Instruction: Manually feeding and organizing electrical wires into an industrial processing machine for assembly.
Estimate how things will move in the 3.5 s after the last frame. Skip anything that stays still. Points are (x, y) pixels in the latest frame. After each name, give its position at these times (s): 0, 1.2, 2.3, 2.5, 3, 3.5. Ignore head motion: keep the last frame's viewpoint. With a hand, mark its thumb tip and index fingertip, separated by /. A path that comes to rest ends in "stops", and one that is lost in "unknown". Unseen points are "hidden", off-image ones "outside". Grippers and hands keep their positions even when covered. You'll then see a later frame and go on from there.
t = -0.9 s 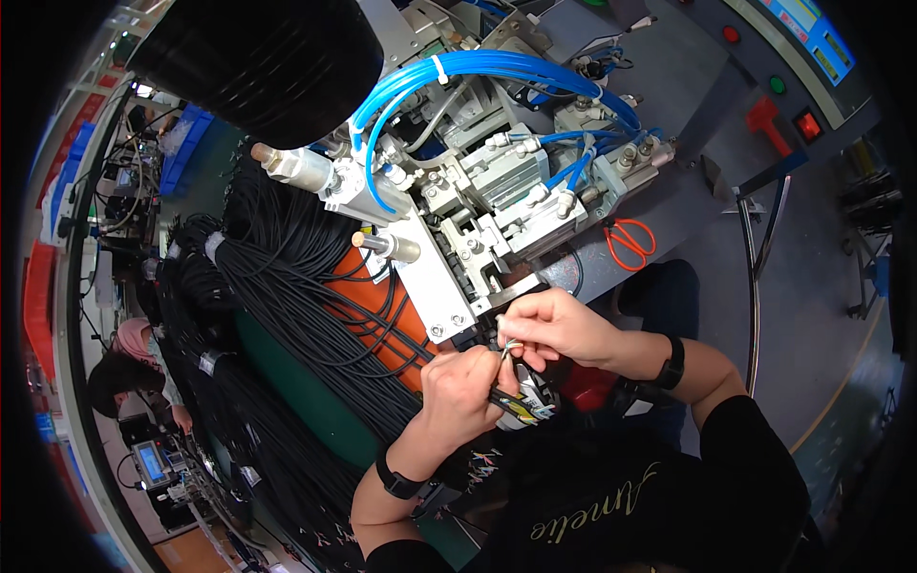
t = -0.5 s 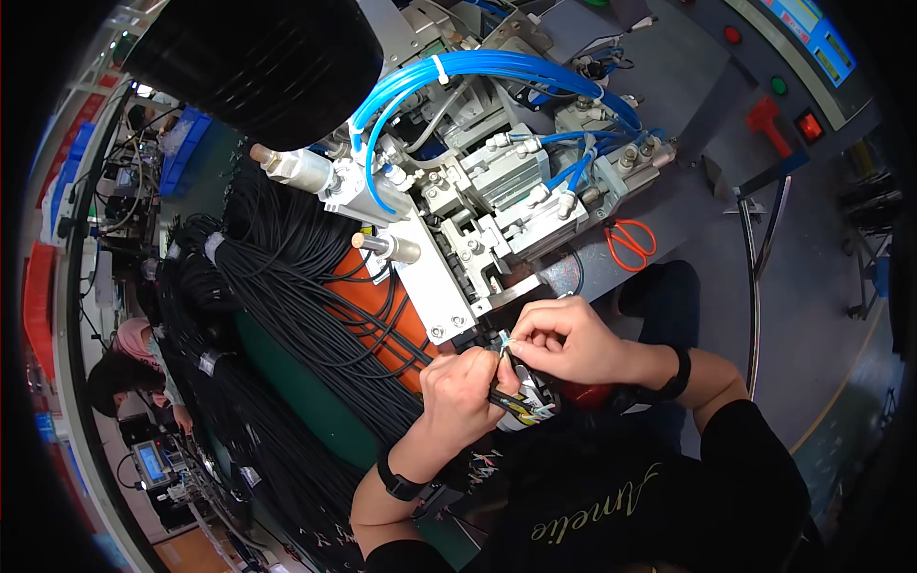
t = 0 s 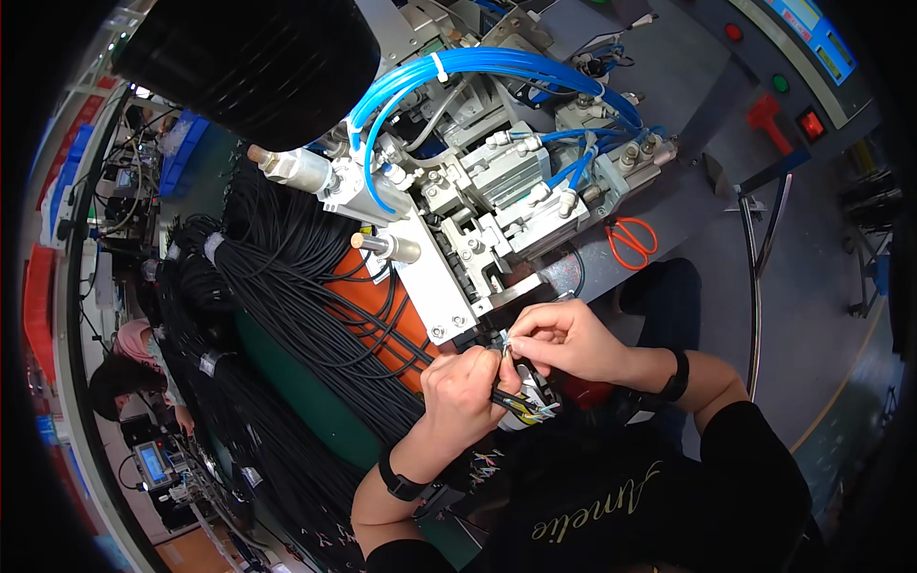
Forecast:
small bunch of black cables: (510, 403) (512, 408) (484, 384) (482, 386) (496, 399) (487, 418)
left hand: (508, 359)/(493, 372) (491, 379)/(505, 337) (488, 375)/(478, 364) (486, 376)/(478, 360) (492, 377)/(485, 357) (274, 193)/(277, 185)
right hand: (517, 355)/(518, 350) (519, 338)/(521, 329) (522, 383)/(503, 367) (509, 397)/(486, 384) (483, 419)/(466, 412) (487, 424)/(474, 418)

